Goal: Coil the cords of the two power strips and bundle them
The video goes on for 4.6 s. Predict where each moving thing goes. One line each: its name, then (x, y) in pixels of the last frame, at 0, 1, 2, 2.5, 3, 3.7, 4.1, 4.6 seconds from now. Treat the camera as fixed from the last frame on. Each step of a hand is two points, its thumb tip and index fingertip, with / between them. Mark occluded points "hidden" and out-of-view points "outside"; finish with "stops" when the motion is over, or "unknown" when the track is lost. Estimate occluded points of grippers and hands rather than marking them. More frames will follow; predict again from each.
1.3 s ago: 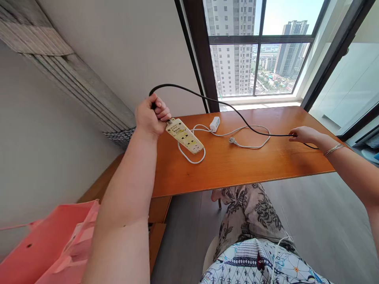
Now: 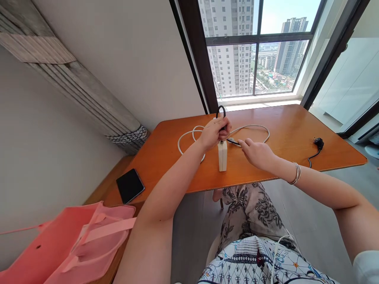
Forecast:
cream power strip with black cord: (223, 155) (230, 164) (228, 169) (228, 169) (225, 171) (228, 170) stops
left hand: (232, 114)/(226, 130) (235, 116)/(231, 131) (236, 123)/(239, 130) (239, 124)/(239, 132) (231, 123)/(226, 133) (224, 123)/(225, 131) (218, 120)/(220, 130) (228, 115)/(227, 131)
right hand: (245, 148)/(238, 140) (241, 123)/(242, 128) (244, 120)/(248, 132) (244, 124)/(241, 129) (266, 129)/(259, 123) (244, 152)/(244, 132) (259, 159)/(253, 148) (248, 153)/(247, 158)

